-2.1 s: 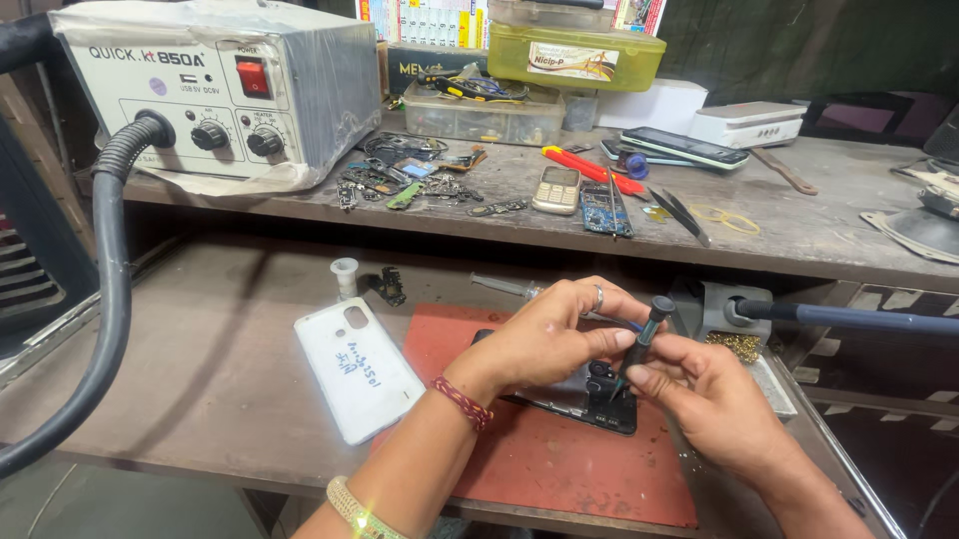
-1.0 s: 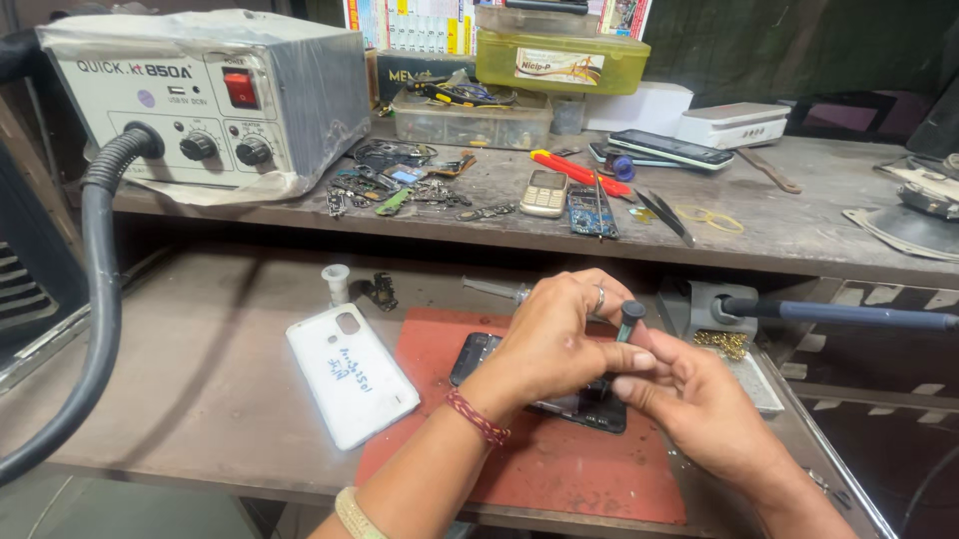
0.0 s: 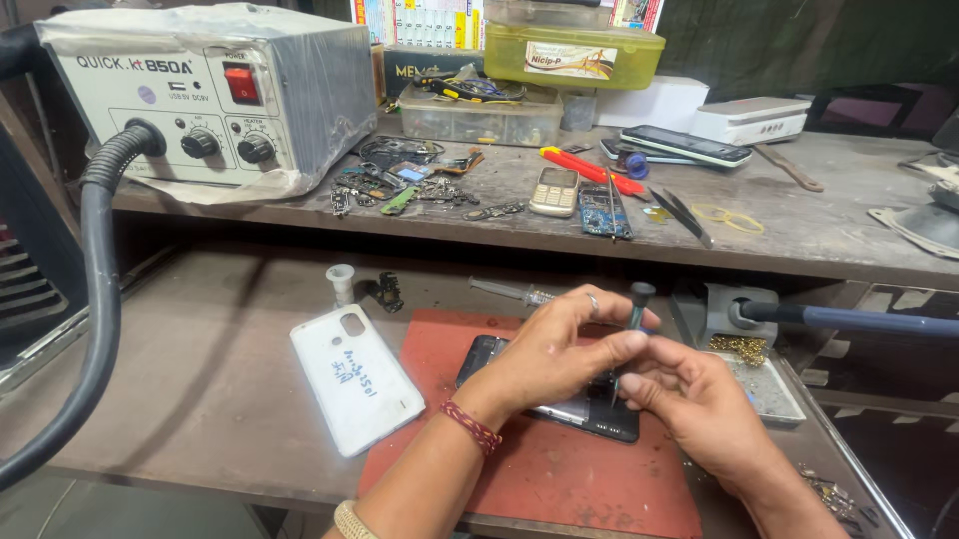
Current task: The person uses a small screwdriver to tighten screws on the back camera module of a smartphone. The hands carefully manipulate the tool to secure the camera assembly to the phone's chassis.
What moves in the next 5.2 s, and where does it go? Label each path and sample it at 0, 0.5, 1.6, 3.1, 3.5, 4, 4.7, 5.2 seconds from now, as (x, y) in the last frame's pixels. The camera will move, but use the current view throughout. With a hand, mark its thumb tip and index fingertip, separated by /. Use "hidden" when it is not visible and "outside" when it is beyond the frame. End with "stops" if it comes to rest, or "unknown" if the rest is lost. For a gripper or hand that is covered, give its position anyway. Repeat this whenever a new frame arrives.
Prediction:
small black and teal screwdriver: (632, 329) (621, 334) (614, 336) (620, 337) (638, 337) (628, 343) (627, 336) (618, 336)
left hand: (642, 345)/(646, 321) (644, 367)/(604, 336) (640, 373)/(595, 343) (644, 379)/(606, 352) (628, 364)/(646, 347) (641, 382)/(612, 350) (642, 373)/(616, 336) (644, 373)/(601, 346)
right hand: (626, 381)/(610, 361) (622, 388)/(613, 371) (628, 392)/(613, 366) (626, 399)/(609, 385) (623, 389)/(606, 372) (619, 388)/(614, 377) (625, 385)/(618, 373) (619, 395)/(608, 376)

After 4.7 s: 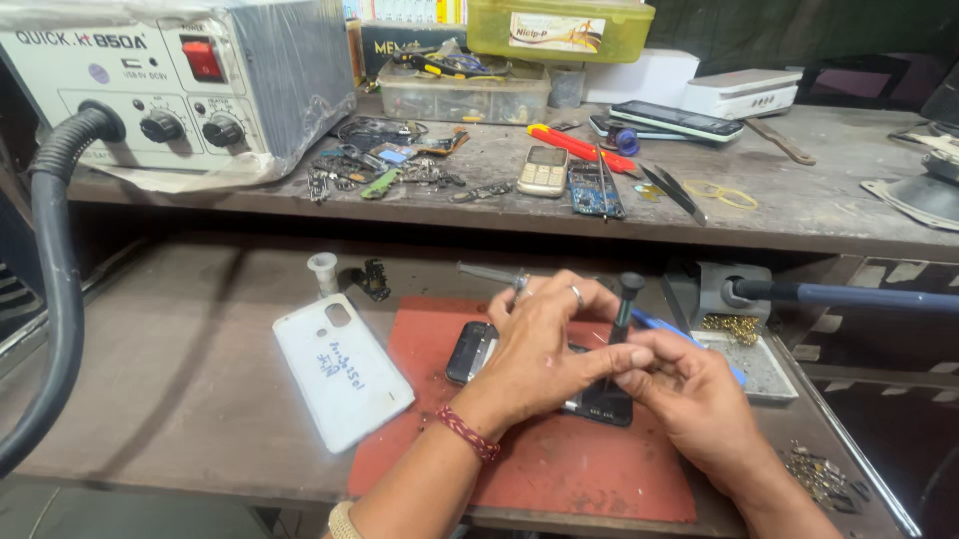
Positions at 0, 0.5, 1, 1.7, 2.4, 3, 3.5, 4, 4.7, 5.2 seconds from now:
left hand: (638, 362)/(609, 325) (640, 362)/(595, 336) (624, 361)/(596, 335) (624, 366)/(610, 339) (621, 357)/(634, 331) (614, 323)/(628, 314) (637, 374)/(598, 340) (629, 374)/(606, 345) (628, 353)/(637, 322) (637, 356)/(612, 321)

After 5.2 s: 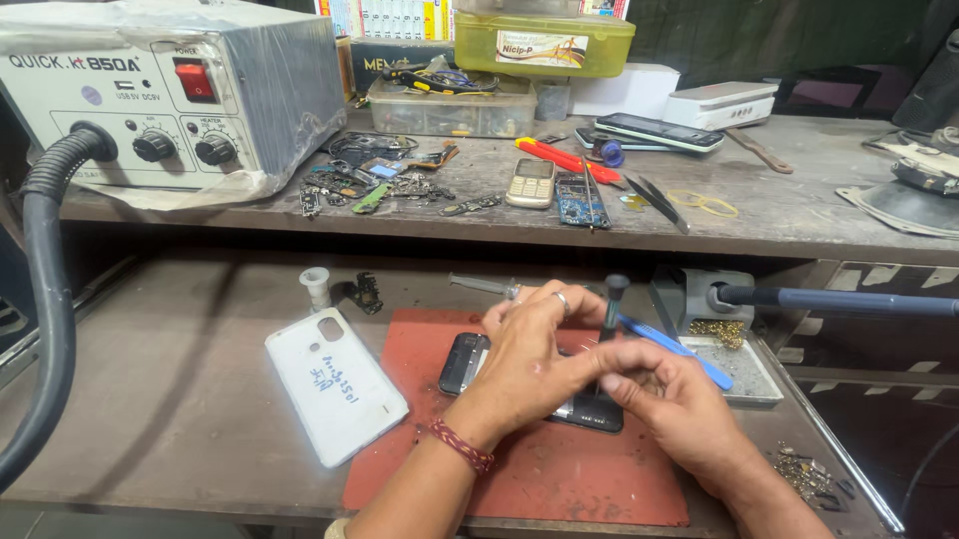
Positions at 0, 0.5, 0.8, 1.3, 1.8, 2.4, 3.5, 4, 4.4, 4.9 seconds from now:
left hand: (624, 360)/(599, 326) (617, 359)/(580, 330) (606, 338)/(609, 316) (623, 362)/(582, 336) (616, 361)/(596, 340) (620, 347)/(625, 320) (612, 345)/(617, 326) (612, 357)/(586, 333) (611, 361)/(613, 335) (619, 370)/(589, 335)

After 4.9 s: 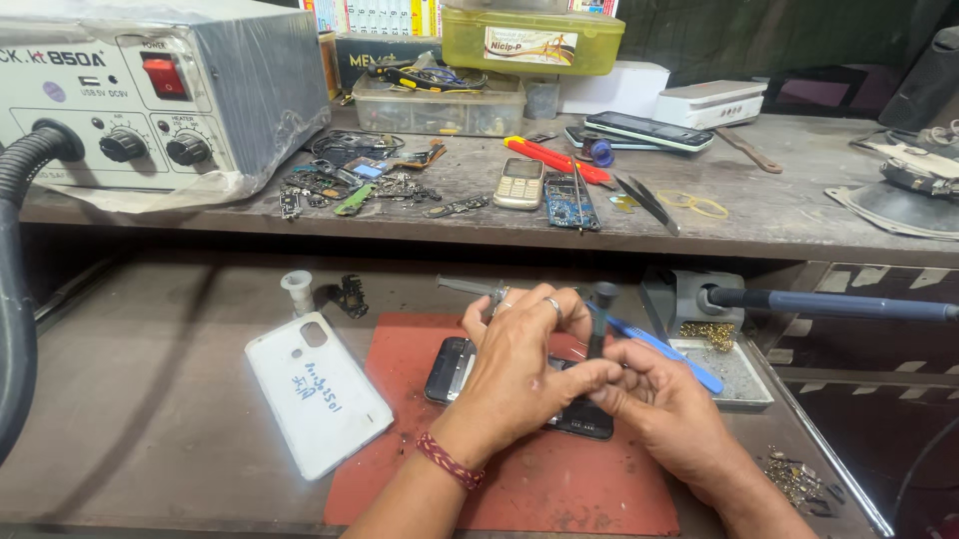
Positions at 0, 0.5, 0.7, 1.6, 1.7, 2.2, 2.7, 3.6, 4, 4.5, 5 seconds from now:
small black and teal screwdriver: (596, 332) (594, 334) (576, 331) (602, 328) (605, 329) (606, 330) (606, 334) (591, 332) (601, 338) (587, 339) (587, 342)
left hand: (611, 375)/(580, 339) (605, 365)/(581, 345) (600, 359)/(571, 332) (600, 356)/(606, 319) (604, 356)/(610, 319) (598, 356)/(618, 320) (599, 362)/(620, 331) (625, 368)/(574, 343) (608, 360)/(615, 336) (618, 367)/(567, 348) (609, 370)/(603, 348)

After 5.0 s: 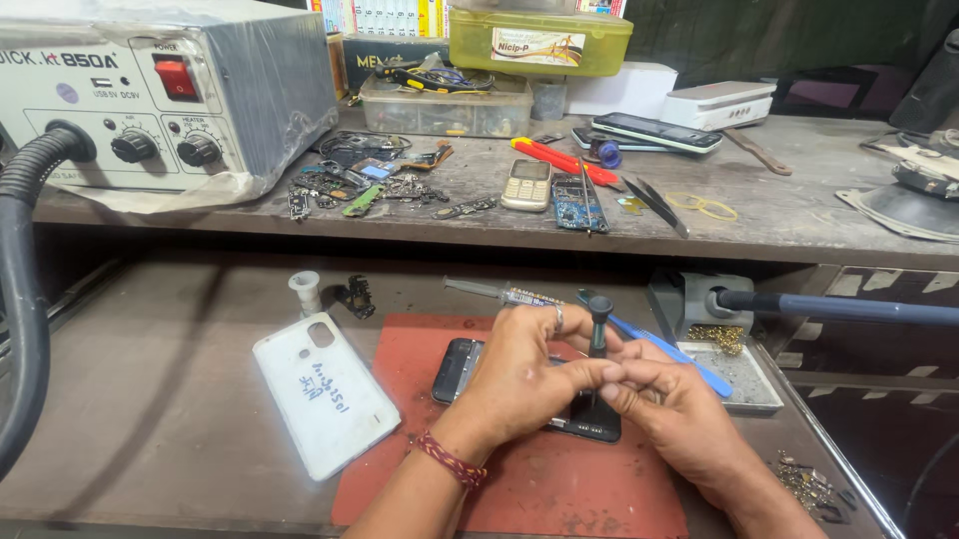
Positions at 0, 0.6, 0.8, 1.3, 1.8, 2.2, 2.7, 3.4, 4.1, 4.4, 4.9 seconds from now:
small black and teal screwdriver: (596, 343) (607, 325) (612, 336) (602, 338) (604, 338) (591, 336) (608, 331) (614, 332) (602, 333) (616, 334) (587, 313)
left hand: (619, 372)/(612, 350) (610, 335)/(628, 322) (606, 360)/(627, 332) (631, 377)/(585, 346) (610, 358)/(618, 341) (625, 367)/(580, 346) (608, 356)/(633, 321) (630, 366)/(609, 330) (623, 371)/(592, 342) (620, 356)/(630, 320) (618, 340)/(588, 317)
right hand: (602, 390)/(587, 384) (597, 389)/(588, 393) (605, 390)/(584, 385) (596, 394)/(598, 391) (607, 389)/(593, 383) (610, 383)/(596, 380) (601, 384)/(595, 391) (599, 387)/(597, 388) (601, 394)/(598, 383) (609, 379)/(591, 364) (615, 375)/(598, 366)

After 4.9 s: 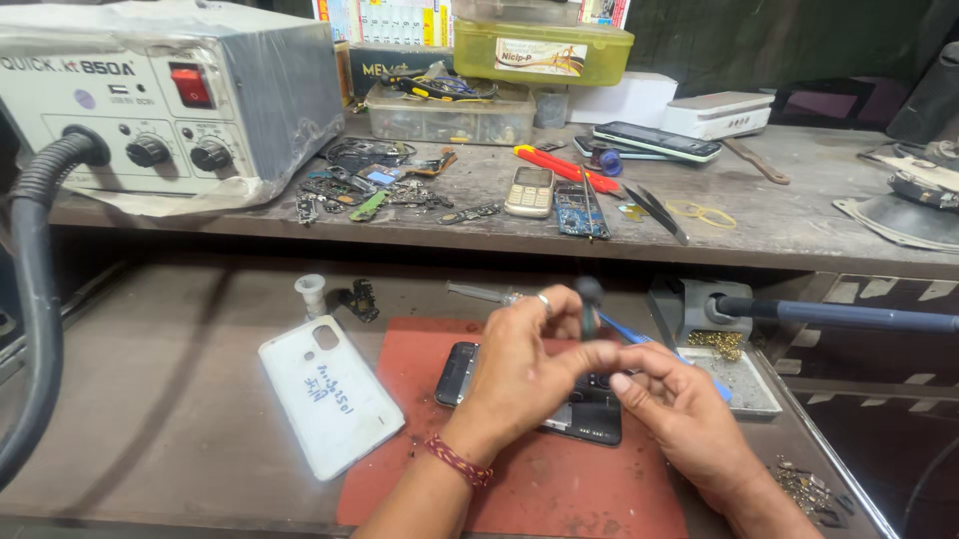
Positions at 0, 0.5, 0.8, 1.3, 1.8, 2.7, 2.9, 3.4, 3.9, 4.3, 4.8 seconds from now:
small black and teal screwdriver: (589, 320) (559, 335) (546, 355) (553, 360) (556, 361) (557, 363) (558, 363) (556, 361) (558, 363) (559, 363) (561, 336)
black fine-tipped tweezers: hidden (621, 372) (631, 373) (661, 362) (646, 390) (614, 388) (613, 386) (613, 389) (603, 400) (603, 402) (634, 353)
left hand: (619, 347)/(590, 324) (550, 348)/(558, 330) (545, 380)/(546, 352) (540, 370)/(548, 352) (545, 368)/(551, 351) (546, 368)/(551, 353) (545, 369)/(550, 354) (546, 367)/(549, 352) (546, 369)/(551, 352) (547, 369)/(553, 356) (542, 342)/(563, 332)
right hand: (616, 382)/(598, 373) (638, 384)/(637, 354) (656, 388)/(652, 376) (691, 373)/(673, 345) (688, 396)/(660, 377) (646, 380)/(648, 382) (653, 374)/(651, 380) (652, 378)/(651, 386) (644, 381)/(629, 393) (641, 385)/(618, 387) (683, 351)/(643, 337)

